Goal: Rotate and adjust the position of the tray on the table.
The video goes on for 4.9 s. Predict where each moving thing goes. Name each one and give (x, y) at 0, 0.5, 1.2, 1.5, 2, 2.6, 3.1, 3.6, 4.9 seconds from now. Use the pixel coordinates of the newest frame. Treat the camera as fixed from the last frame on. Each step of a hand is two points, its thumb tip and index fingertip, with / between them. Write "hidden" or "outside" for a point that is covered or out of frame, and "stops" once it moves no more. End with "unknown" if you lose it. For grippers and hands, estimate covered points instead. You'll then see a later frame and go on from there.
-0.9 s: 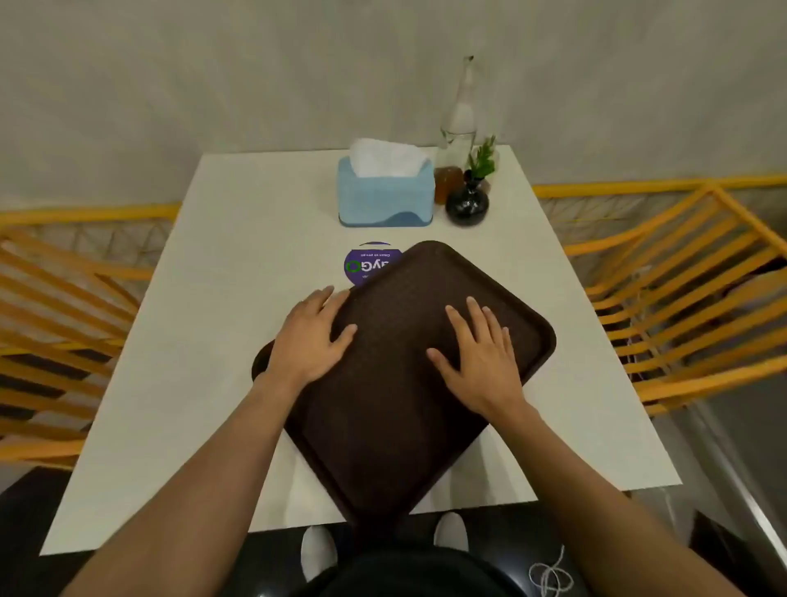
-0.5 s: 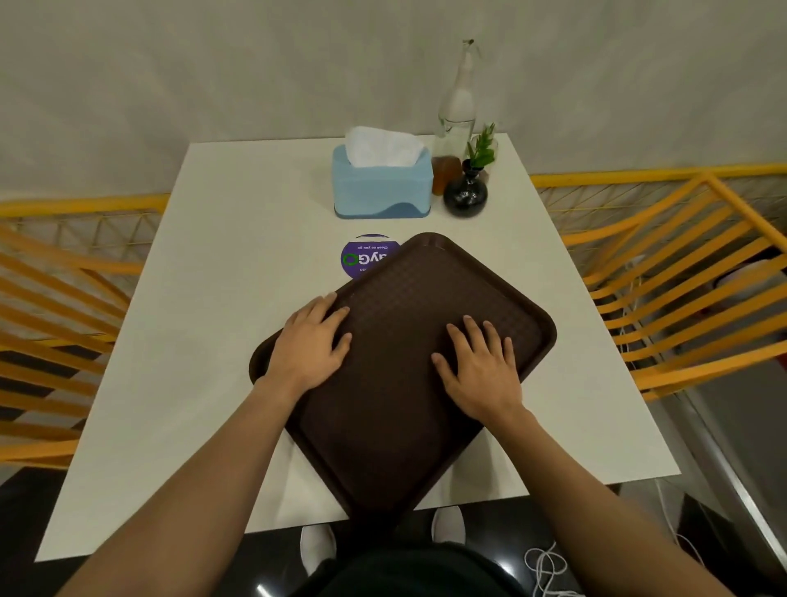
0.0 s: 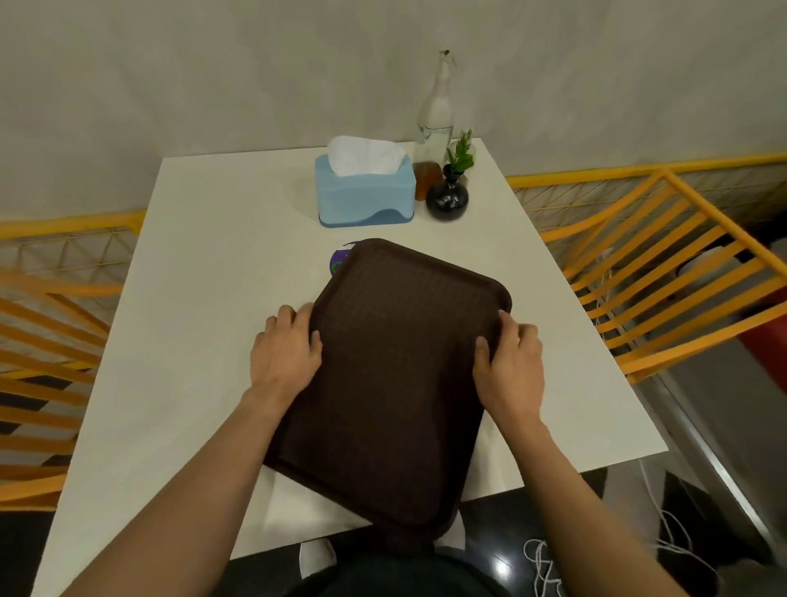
dark brown tray: (393, 375) (356, 375) (283, 349) (268, 343) (230, 349) (236, 338) (241, 340) (235, 338) (226, 324)
left hand: (315, 333)/(308, 309) (271, 352)/(269, 323) (183, 369)/(165, 344) (179, 351)/(154, 325) (154, 373)/(123, 340) (165, 359)/(131, 325) (169, 362)/(135, 331) (165, 357)/(129, 325) (152, 320)/(135, 290)
right hand: (481, 338)/(501, 317) (456, 351)/(468, 323) (354, 296)/(364, 272) (332, 303)/(354, 274) (294, 351)/(331, 310) (299, 344)/(334, 305) (305, 347)/(340, 308) (298, 343)/(335, 303) (353, 312)/(387, 290)

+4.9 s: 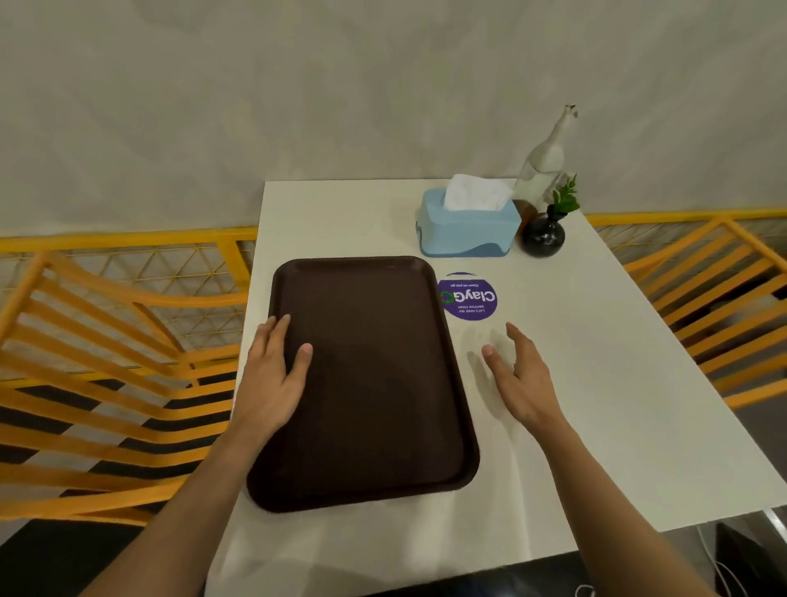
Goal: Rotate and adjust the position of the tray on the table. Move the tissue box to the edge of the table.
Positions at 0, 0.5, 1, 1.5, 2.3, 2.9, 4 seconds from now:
light blue tissue box: (467, 223) (467, 223) (470, 222) (463, 220) (362, 197) (320, 202) (307, 182)
left hand: (306, 342)/(282, 311) (458, 240)/(422, 207) (473, 241)/(437, 210) (469, 236)/(433, 204) (359, 211)/(322, 172) (307, 215)/(275, 182) (289, 203)/(263, 176)
right hand: (487, 345)/(508, 324) (510, 236)/(525, 213) (492, 239)/(512, 200) (488, 243)/(513, 206) (387, 219)/(412, 177) (339, 222)/(360, 188) (331, 201)/(346, 172)

